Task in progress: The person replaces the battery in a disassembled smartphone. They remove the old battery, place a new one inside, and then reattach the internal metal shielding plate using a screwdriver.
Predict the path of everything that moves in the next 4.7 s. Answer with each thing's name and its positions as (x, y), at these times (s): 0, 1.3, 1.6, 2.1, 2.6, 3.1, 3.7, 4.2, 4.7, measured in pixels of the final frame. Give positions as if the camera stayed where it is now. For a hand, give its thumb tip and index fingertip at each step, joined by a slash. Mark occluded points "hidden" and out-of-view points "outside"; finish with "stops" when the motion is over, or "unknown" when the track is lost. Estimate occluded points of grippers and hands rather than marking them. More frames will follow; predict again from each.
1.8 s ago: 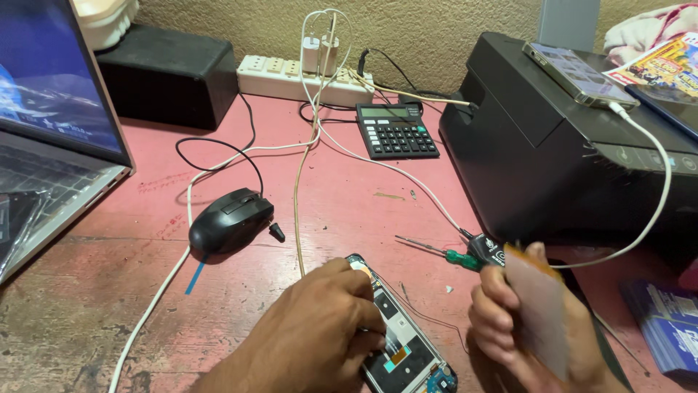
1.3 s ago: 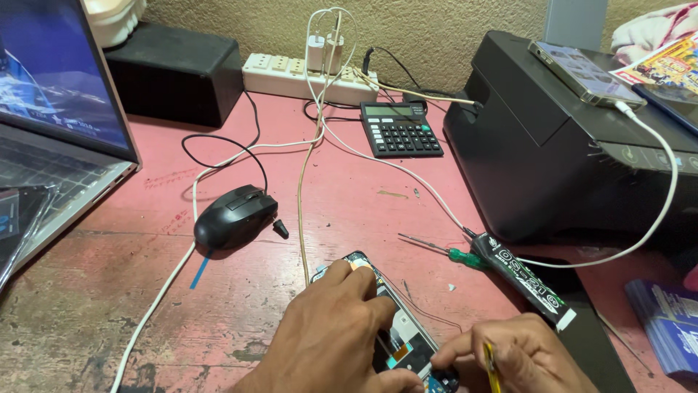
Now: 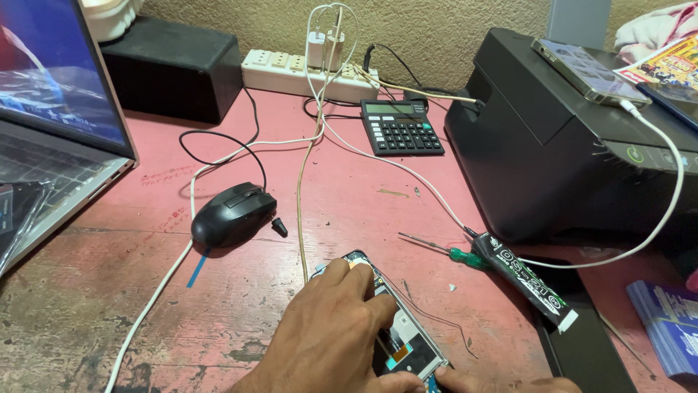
white phone battery with yellow edges: hidden (420, 329) (398, 333) (381, 342) (373, 339) (366, 348) (355, 350) (381, 348) (382, 323)
disassembled smartphone: (401, 334) (385, 345) (376, 322) (369, 326) (368, 325) (361, 328) (350, 330) (373, 331) (388, 313)
left hand: outside/(376, 321) (352, 300)/(376, 264) (326, 280)/(334, 252) (330, 299)/(331, 277) (321, 300)/(347, 278) (327, 294)/(343, 280) (322, 302)/(343, 281) (341, 294)/(330, 259) (407, 356)/(349, 289)
right hand: outside/(458, 388) (440, 321)/(431, 280) (401, 348)/(410, 293) (389, 366)/(398, 311) (392, 381)/(389, 345) (379, 326)/(361, 292) (385, 348)/(370, 301) (418, 360)/(411, 316) outside/(431, 390)

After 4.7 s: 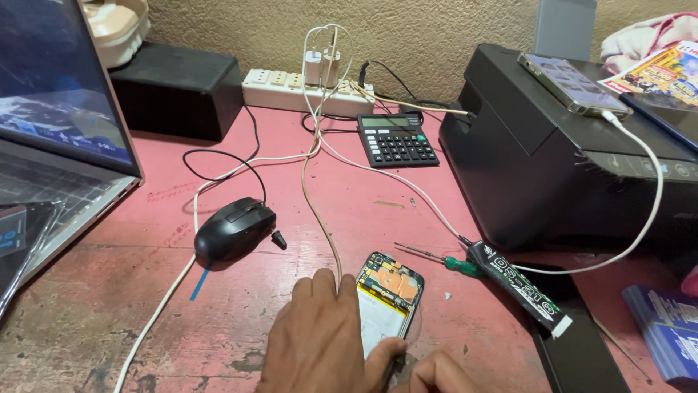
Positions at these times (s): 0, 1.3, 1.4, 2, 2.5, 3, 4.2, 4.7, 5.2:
white phone battery with yellow edges: (378, 324) (352, 316) (351, 316) (349, 318) (339, 301) (336, 299) (334, 300) (355, 314) (334, 325)
disassembled smartphone: (383, 313) (351, 322) (349, 323) (348, 327) (351, 312) (350, 312) (351, 315) (355, 324) (344, 322)
black phone housing in clear plastic wrap: (22, 247) (22, 247) (22, 247) (22, 247) (22, 247) (22, 247) (22, 247) (22, 247) (31, 225)
left hand: (401, 353)/(345, 292) (341, 363)/(379, 322) (335, 362)/(377, 321) (345, 375)/(373, 337) (363, 376)/(370, 358) (358, 376)/(375, 357) (361, 390)/(370, 371) (354, 371)/(368, 349) (83, 241)/(37, 205)
right hand: outside/(427, 388) (413, 361)/(388, 333) (412, 362)/(390, 336) (418, 381)/(391, 357) (419, 379)/(406, 353) (412, 383)/(395, 353) (412, 382)/(396, 355) (420, 386)/(390, 369) (424, 380)/(396, 362)

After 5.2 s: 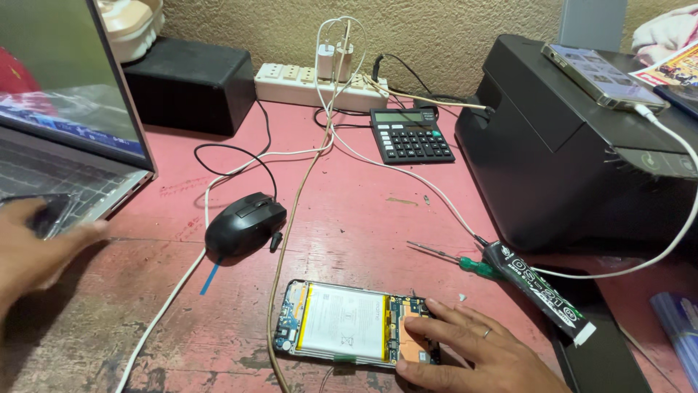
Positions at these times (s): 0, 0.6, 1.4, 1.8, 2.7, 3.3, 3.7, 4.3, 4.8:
disassembled smartphone: (354, 324) (359, 327) (366, 340) (364, 336) (364, 339) (362, 340) (386, 333) (372, 327) (371, 321)
black phone housing in clear plastic wrap: (44, 218) (122, 218) (277, 237) (138, 219) (165, 261) stops
black wired mouse: (244, 227) (244, 227) (244, 227) (244, 227) (230, 212) (220, 178) stops
left hand: (95, 235)/(51, 198) (166, 243)/(172, 210) (302, 281)/(307, 266) (196, 242)/(197, 229) (228, 235)/(203, 180) (316, 214)/(308, 188) (423, 198)/(416, 190) (360, 172)/(367, 170) (379, 189)/(348, 157)
right hand: (439, 390)/(409, 369) (445, 386)/(413, 370) outside/(416, 362) outside/(417, 361) outside/(418, 361) outside/(416, 360) (437, 372)/(418, 360) (427, 372)/(410, 355) (422, 366)/(406, 351)

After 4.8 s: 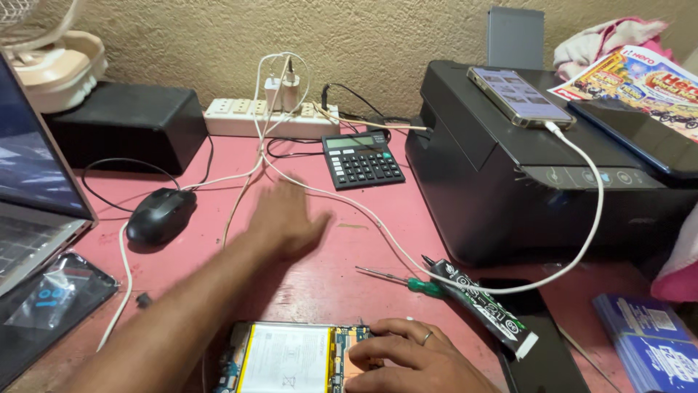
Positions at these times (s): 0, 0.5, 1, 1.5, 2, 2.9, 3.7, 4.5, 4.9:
disassembled smartphone: (301, 359) (317, 364) (317, 369) (335, 372) outside stops
black glue tube: (483, 307) (483, 307) (483, 307) (487, 307) (472, 275) (422, 330) (410, 330) (424, 318) (415, 321)
left hand: (329, 214)/(298, 185) (361, 212)/(356, 209) (354, 256)/(355, 251) (425, 259)/(431, 256) (407, 268)/(403, 262) (365, 314)/(348, 311) (358, 300)/(348, 337) (322, 273)/(300, 293) (358, 304)/(360, 285)
right hand: outside/(353, 386) outside/(356, 387) outside/(360, 392) outside/(365, 389) (438, 312)/(476, 259) (412, 335)/(422, 299) (407, 339)/(412, 298) (416, 325)/(420, 285) (409, 329)/(412, 290)

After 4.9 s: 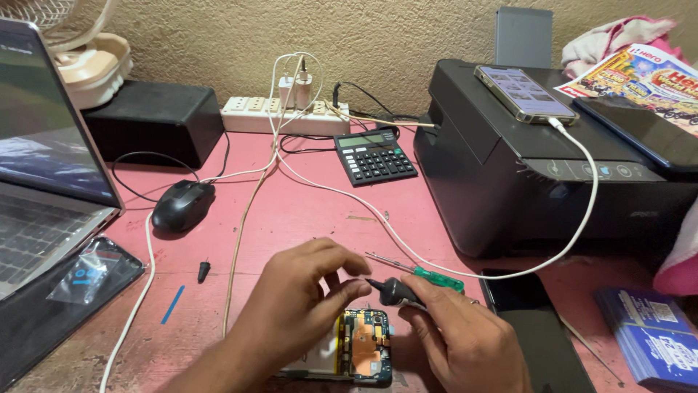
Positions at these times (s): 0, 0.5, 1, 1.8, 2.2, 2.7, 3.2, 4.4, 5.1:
black phone housing in clear plastic wrap: (61, 303) (61, 303) (61, 303) (112, 266) (177, 290) (166, 298) (137, 312) stops
black glue tube: (410, 299) (411, 325) (422, 314) (418, 317) (424, 310) (423, 311) (423, 311) (419, 312) (330, 343)
small black glue cap: (203, 272) (203, 272) (203, 272) (203, 272) (203, 272) (203, 272) (203, 272) hidden (403, 299)
left hand: (359, 286)/(362, 269) (342, 323)/(346, 309) (233, 257)/(199, 260) (156, 290)/(161, 250) (201, 333)/(208, 299) (169, 317)/(171, 301) (387, 345)/(359, 345) (370, 324)/(369, 323) (341, 353)/(346, 297)
right hand: (407, 312)/(410, 275) (401, 337)/(406, 292) (411, 320)/(414, 275) (405, 324)/(410, 279) (412, 315)/(420, 273) (405, 321)/(421, 270) (405, 327)/(422, 268) (383, 322)/(413, 262) (416, 304)/(395, 283)

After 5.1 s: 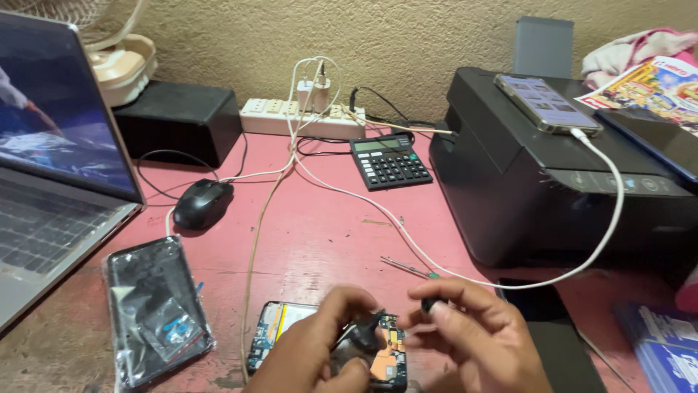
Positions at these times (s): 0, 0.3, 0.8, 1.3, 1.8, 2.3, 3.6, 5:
white phone battery with yellow edges: (294, 320) (294, 320) (294, 320) (294, 320) (294, 320) (294, 320) (294, 320) (315, 336)
disassembled smartphone: (311, 333) (311, 333) (311, 333) (311, 333) (311, 333) (311, 333) (311, 333) (330, 340)
black glue tube: (353, 347) (355, 354) (355, 356) (351, 356) (354, 357) (353, 359) outside (429, 210)
small black glue cap: (430, 306) (400, 329) (402, 330) (391, 337) (399, 332) (394, 335) hidden (449, 237)
left hand: (361, 358)/(367, 302) (376, 351)/(378, 334) (377, 356)/(383, 335) (370, 352)/(373, 337) (369, 360)/(375, 335) (369, 362)/(373, 334) (360, 365)/(367, 290) (288, 328)/(277, 243)
right hand: (437, 311)/(416, 290) (404, 340)/(390, 313) (403, 345)/(391, 322) (393, 349)/(381, 329) (398, 345)/(386, 328) (395, 348)/(383, 333) (368, 383)/(385, 368) (408, 321)/(402, 290)

